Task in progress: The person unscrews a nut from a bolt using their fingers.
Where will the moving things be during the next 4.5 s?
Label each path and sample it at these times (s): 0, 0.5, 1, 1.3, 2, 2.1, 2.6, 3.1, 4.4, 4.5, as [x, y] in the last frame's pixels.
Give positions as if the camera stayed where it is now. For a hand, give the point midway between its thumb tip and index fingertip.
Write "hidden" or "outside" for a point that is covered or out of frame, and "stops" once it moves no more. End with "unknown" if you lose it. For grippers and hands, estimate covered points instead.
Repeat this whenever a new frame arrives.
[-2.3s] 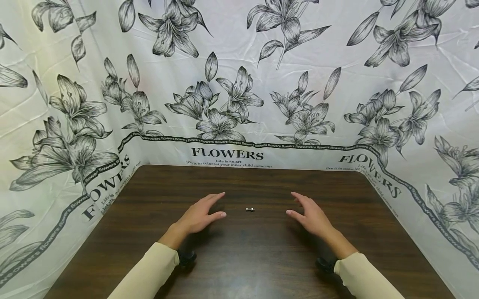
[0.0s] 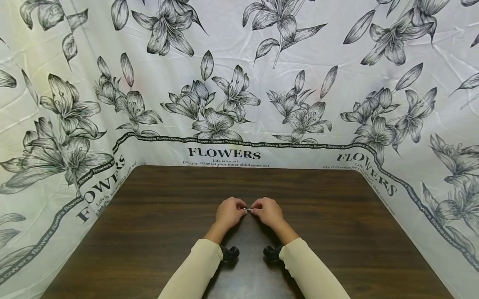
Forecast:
small silver bolt: [247, 209] [247, 208] [248, 203] [249, 194] [250, 191] [251, 192] [249, 194] stops
small silver nut: [250, 209] [250, 208] [250, 203] [251, 194] [254, 191] [254, 192] [252, 194] stops
left hand: [241, 211] [242, 209] [242, 203] [243, 195] [244, 193] [244, 193] [244, 195] stops
right hand: [246, 211] [247, 210] [247, 204] [248, 195] [250, 192] [249, 193] [248, 197] stops

